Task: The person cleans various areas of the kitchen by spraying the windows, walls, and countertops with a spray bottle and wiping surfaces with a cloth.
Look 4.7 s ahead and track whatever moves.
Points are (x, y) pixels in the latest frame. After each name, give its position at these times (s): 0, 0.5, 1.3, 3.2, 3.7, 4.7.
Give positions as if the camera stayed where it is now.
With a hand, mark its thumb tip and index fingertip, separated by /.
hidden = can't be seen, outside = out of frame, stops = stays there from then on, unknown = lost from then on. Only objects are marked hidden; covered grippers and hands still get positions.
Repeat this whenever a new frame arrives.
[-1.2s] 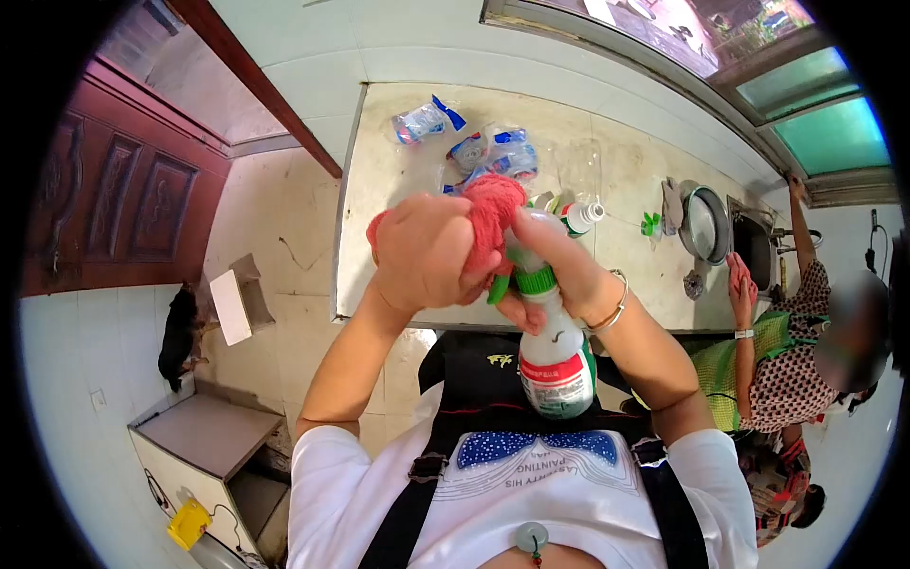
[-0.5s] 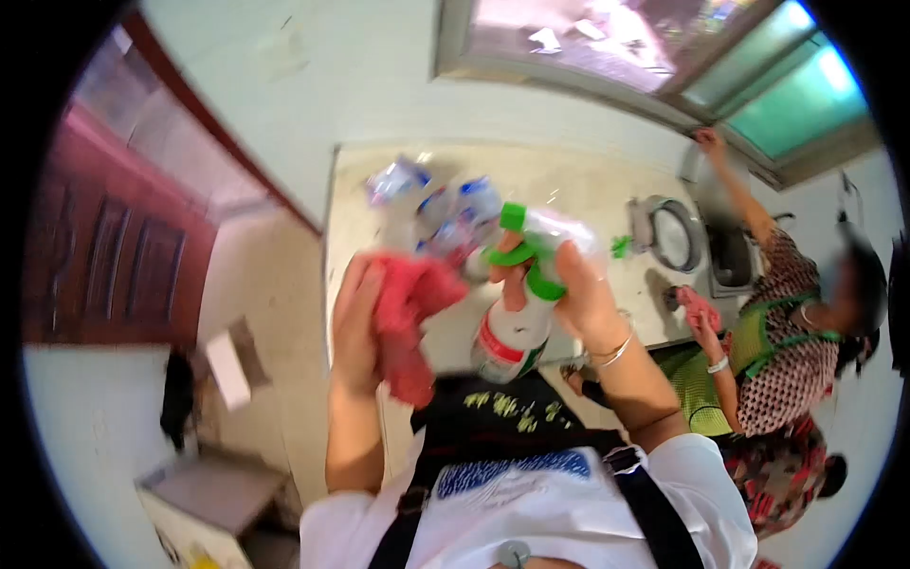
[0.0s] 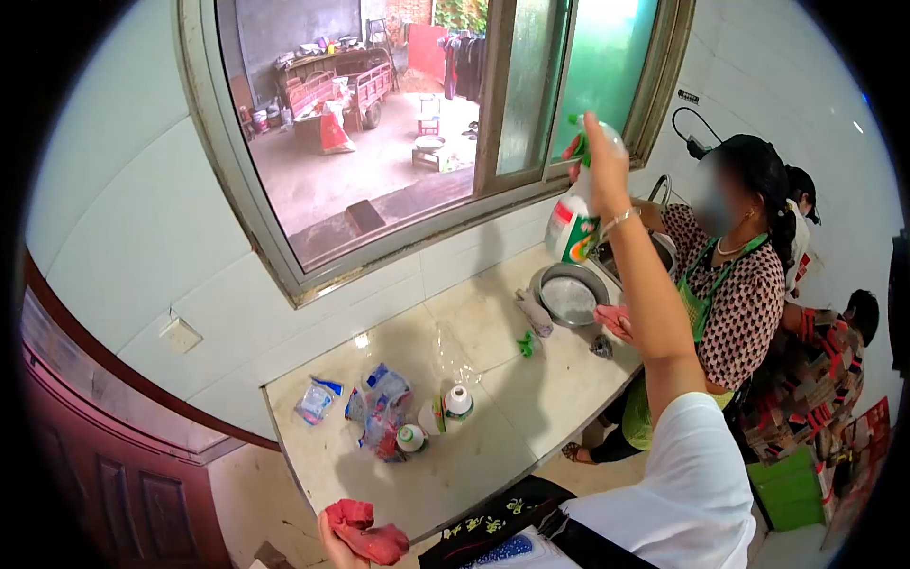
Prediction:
white spray bottle with green trigger: (577, 206) (590, 136) (580, 219) hidden (641, 179) (648, 220)
red cleaning cloth: (365, 532) (395, 496) (403, 504) hidden (414, 464) (417, 488)
left hand: (319, 508)/(341, 505) (347, 484)/(371, 479) (349, 494)/(368, 486) unknown
right hand: (587, 113)/(572, 126) (591, 64)/(588, 84) (562, 157)/(565, 178) unknown

